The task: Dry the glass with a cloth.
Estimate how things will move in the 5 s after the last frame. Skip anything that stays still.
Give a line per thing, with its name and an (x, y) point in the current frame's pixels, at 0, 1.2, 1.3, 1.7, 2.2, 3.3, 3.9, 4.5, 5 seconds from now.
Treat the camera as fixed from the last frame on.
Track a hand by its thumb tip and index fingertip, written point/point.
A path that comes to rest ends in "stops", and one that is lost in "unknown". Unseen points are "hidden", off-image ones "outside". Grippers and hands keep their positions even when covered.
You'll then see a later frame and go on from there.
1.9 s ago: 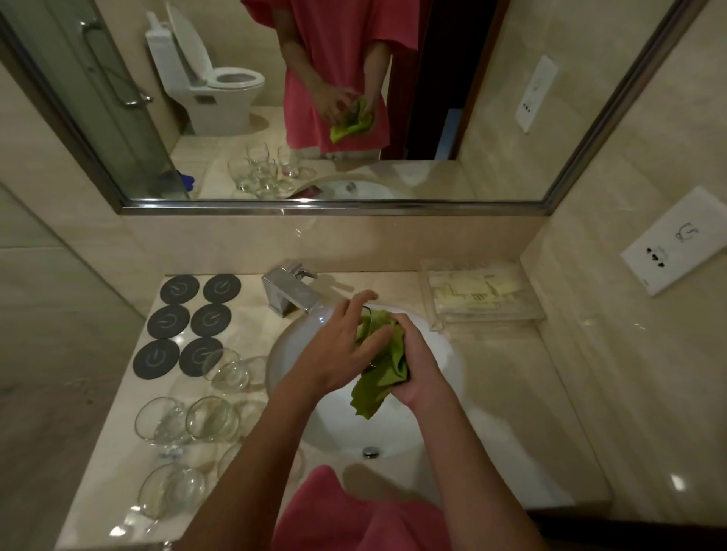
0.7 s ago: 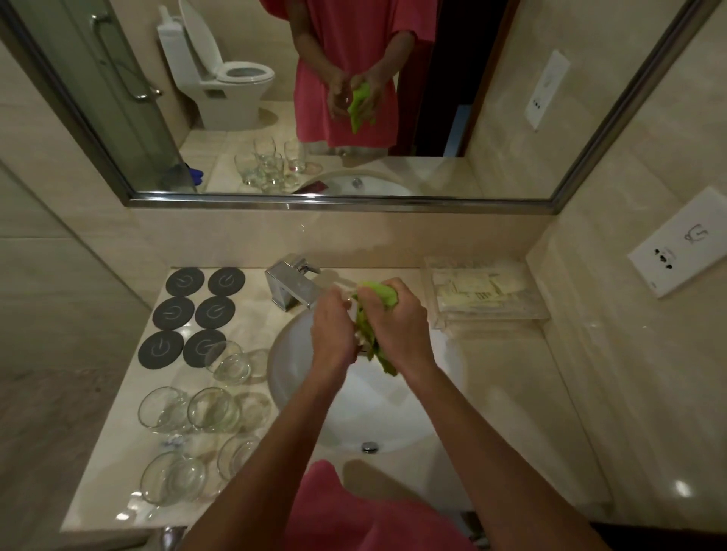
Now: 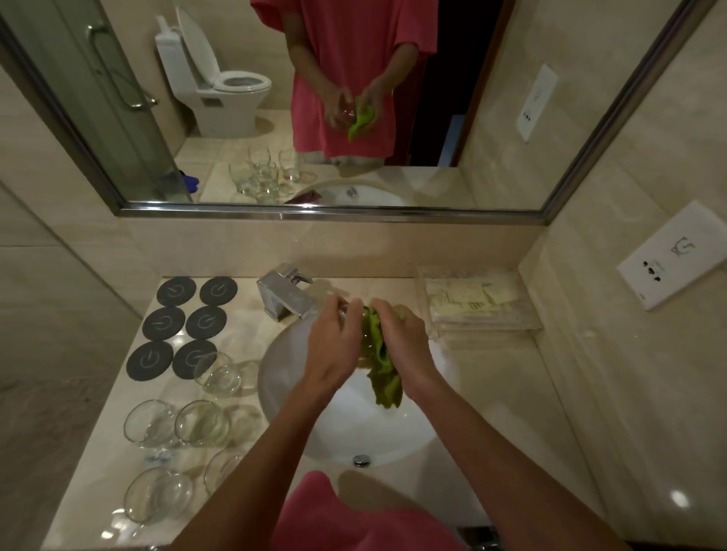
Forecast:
green cloth: (383, 358) (391, 310) (387, 317) (371, 322) (378, 344) (380, 352) (378, 349) (358, 338) (379, 359)
clear drinking glass: (363, 333) (365, 321) (362, 316) (357, 312) (357, 331) (362, 334) (349, 333) (339, 333) (355, 336)
left hand: (358, 296)/(359, 314) (364, 282)/(367, 319) (377, 294)/(370, 314) (364, 287)/(372, 294) (351, 315)/(374, 328) (360, 310)/(358, 318) (332, 301)/(335, 316) (333, 313)/(335, 328) (352, 303)/(348, 318)
right hand: (373, 300)/(369, 322) (389, 284)/(390, 284) (396, 287)/(391, 290) (379, 290)/(376, 279) (393, 299)/(376, 302) (366, 299)/(367, 305) (355, 301)/(351, 308) (327, 354)/(352, 309) (352, 300)/(348, 320)

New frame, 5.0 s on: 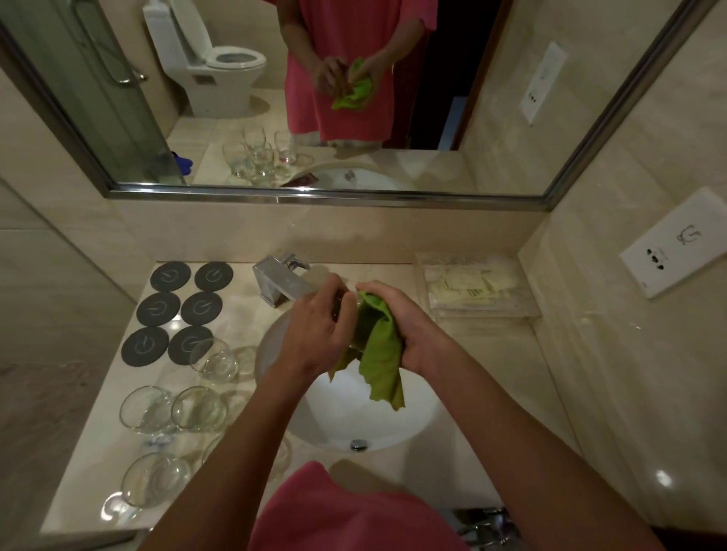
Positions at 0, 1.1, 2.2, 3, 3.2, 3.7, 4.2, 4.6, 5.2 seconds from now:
green cloth: (377, 347) (383, 349) (380, 359) (388, 364) (400, 355) (394, 328) (389, 339) (372, 323) (386, 345)
clear drinking glass: (353, 324) (357, 329) (362, 333) (360, 343) (360, 340) (344, 323) (356, 320) (374, 334) (361, 332)
left hand: (350, 290)/(346, 305) (360, 295)/(359, 303) (374, 314)/(374, 309) (376, 368)/(364, 295) (366, 369)/(366, 311) (363, 346)/(350, 293) (365, 341)/(357, 289) (372, 366)/(375, 315) (362, 363)/(362, 320)
right hand: (351, 287)/(346, 307) (363, 297)/(352, 311) (367, 303)/(352, 318) (363, 314)/(354, 338) (383, 310)/(374, 329) (376, 297)/(366, 297) (358, 325)/(369, 327) (378, 306)/(374, 294) (356, 329)/(372, 327)

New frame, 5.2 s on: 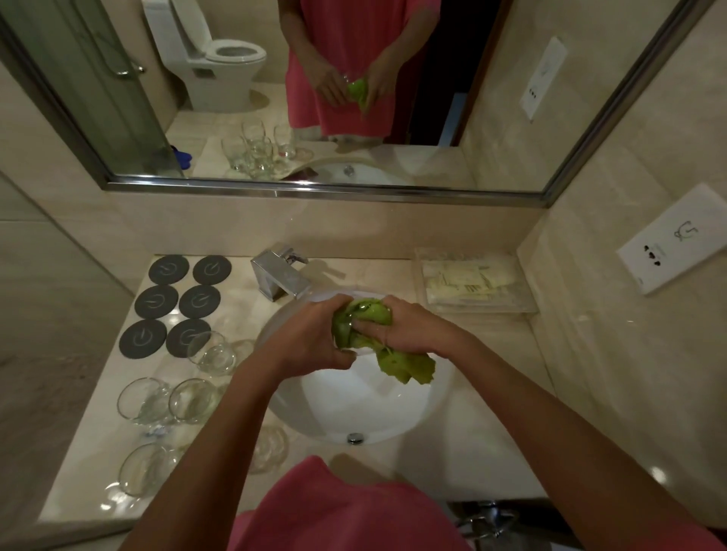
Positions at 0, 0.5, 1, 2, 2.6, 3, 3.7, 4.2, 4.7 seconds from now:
green cloth: (383, 339) (361, 307) (355, 301) (347, 299) (342, 269) (339, 267) (377, 255) (362, 289) (362, 288)
clear drinking glass: (358, 325) (345, 314) (340, 294) (329, 292) (328, 285) (330, 284) (326, 282) (346, 295) (349, 307)
left hand: (359, 356)/(359, 313) (360, 341)/(354, 284) (346, 314)/(339, 260) (328, 295)/(313, 241) (348, 307)/(324, 258) (346, 309)/(325, 256) (342, 311)/(319, 263) (354, 328)/(340, 269) (363, 340)/(355, 297)
right hand: (353, 322)/(370, 320) (369, 344)/(347, 297) (334, 326)/(339, 308) (339, 335)/(318, 298) (370, 308)/(318, 278) (373, 303)/(324, 278) (379, 269)/(372, 214) (356, 306)/(374, 274) (343, 296)/(371, 278)

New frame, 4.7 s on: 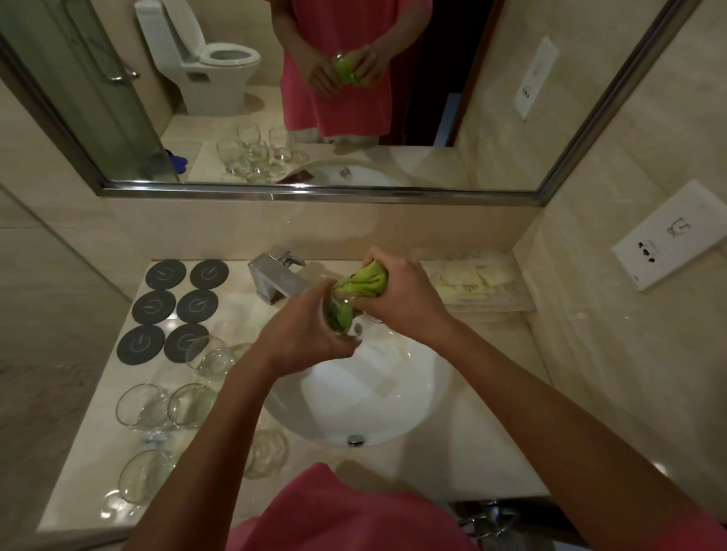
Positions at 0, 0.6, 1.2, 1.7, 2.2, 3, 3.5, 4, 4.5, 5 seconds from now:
green cloth: (359, 290) (416, 322) (569, 339) (612, 362) (606, 380) (325, 342) (311, 351) (342, 353) (357, 347) (360, 286)
clear drinking glass: (345, 310) (401, 324) (499, 348) (535, 347) (532, 350) stops
clear drinking glass: (210, 358) (210, 358) (210, 358) (210, 358) (210, 358) (210, 358) (211, 356) (224, 343) (296, 315) (329, 308)
left hand: (361, 342)/(353, 299) (411, 360)/(403, 290) (500, 376)/(496, 327) (521, 369)/(530, 334) (520, 375)/(526, 329) (251, 358)/(252, 349) (233, 376)/(218, 331) (244, 360)/(228, 329) (311, 309)/(285, 293) (338, 290)/(320, 283)
right hand: (340, 298)/(367, 280) (417, 318)/(418, 323) (566, 323)/(572, 340) (602, 358)/(610, 366) (598, 380)/(606, 390) (336, 335)/(336, 307) (314, 334)/(329, 345) (371, 313)/(345, 334) (345, 340)/(358, 333) (351, 279)/(351, 280)

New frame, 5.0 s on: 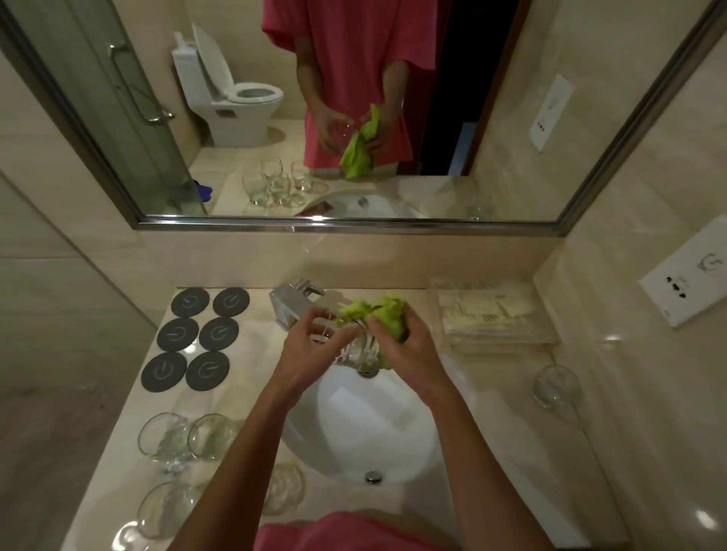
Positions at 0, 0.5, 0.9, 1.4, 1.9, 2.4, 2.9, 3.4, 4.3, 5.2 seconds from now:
green cloth: (379, 320) (388, 335) (374, 340) (357, 334) (371, 311) (349, 310) (358, 320) (372, 315) (380, 308) (391, 328)
clear drinking glass: (349, 342) (359, 338) (351, 333) (335, 337) (348, 335) (341, 340) (338, 341) (346, 332) (356, 338) (370, 320)
left hand: (358, 325)/(339, 316) (373, 316)/(351, 315) (359, 304)/(341, 312) (336, 297)/(342, 313) (332, 300)/(351, 316) (326, 317)/(354, 332) (335, 321)/(356, 344) (324, 307)/(347, 332) (346, 304)/(367, 330) (373, 290)/(373, 293)
right hand: (371, 313)/(371, 314) (380, 312)/(389, 306) (374, 312)/(380, 321) (338, 347)/(359, 310) (354, 292)/(366, 306) (328, 307)/(355, 311) (337, 321)/(358, 308) (344, 306)/(364, 309) (355, 310)/(380, 300) (382, 281)/(368, 302)

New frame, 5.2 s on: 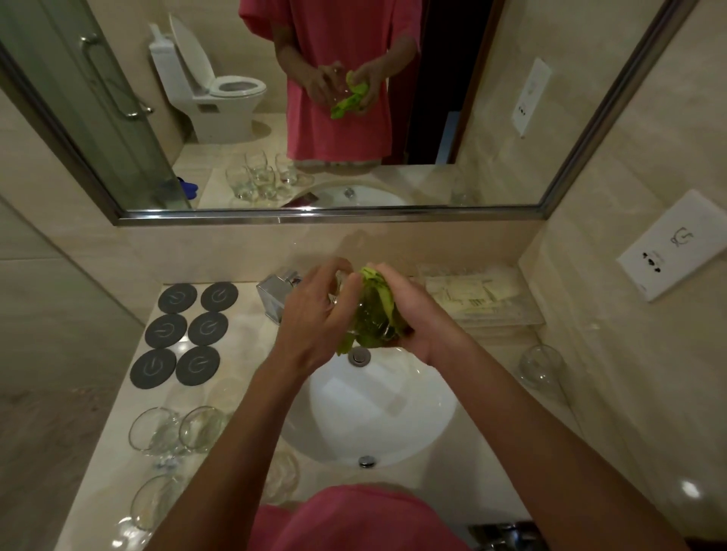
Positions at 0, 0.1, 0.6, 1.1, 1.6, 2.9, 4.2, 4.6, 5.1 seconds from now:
green cloth: (376, 311) (375, 310) (370, 311) (375, 290) (370, 298) (380, 311) (356, 295) (341, 313) (348, 306)
clear drinking glass: (353, 302) (353, 297) (352, 306) (346, 309) (347, 306) (356, 315) (332, 314) (316, 317) (325, 311)
left hand: (356, 272)/(356, 277) (367, 276)/(348, 257) (357, 288)/(351, 287) (350, 284)/(369, 282) (341, 287)/(349, 295) (352, 298)/(348, 298) (318, 290)/(332, 305) (307, 295)/(328, 305) (300, 286)/(315, 304)
right hand: (365, 264)/(353, 287) (377, 267)/(351, 287) (379, 298)/(368, 288) (366, 274)/(368, 265) (367, 282)/(368, 274) (377, 274)/(348, 298) (329, 308)/(352, 275) (315, 344)/(349, 256) (333, 294)/(343, 275)

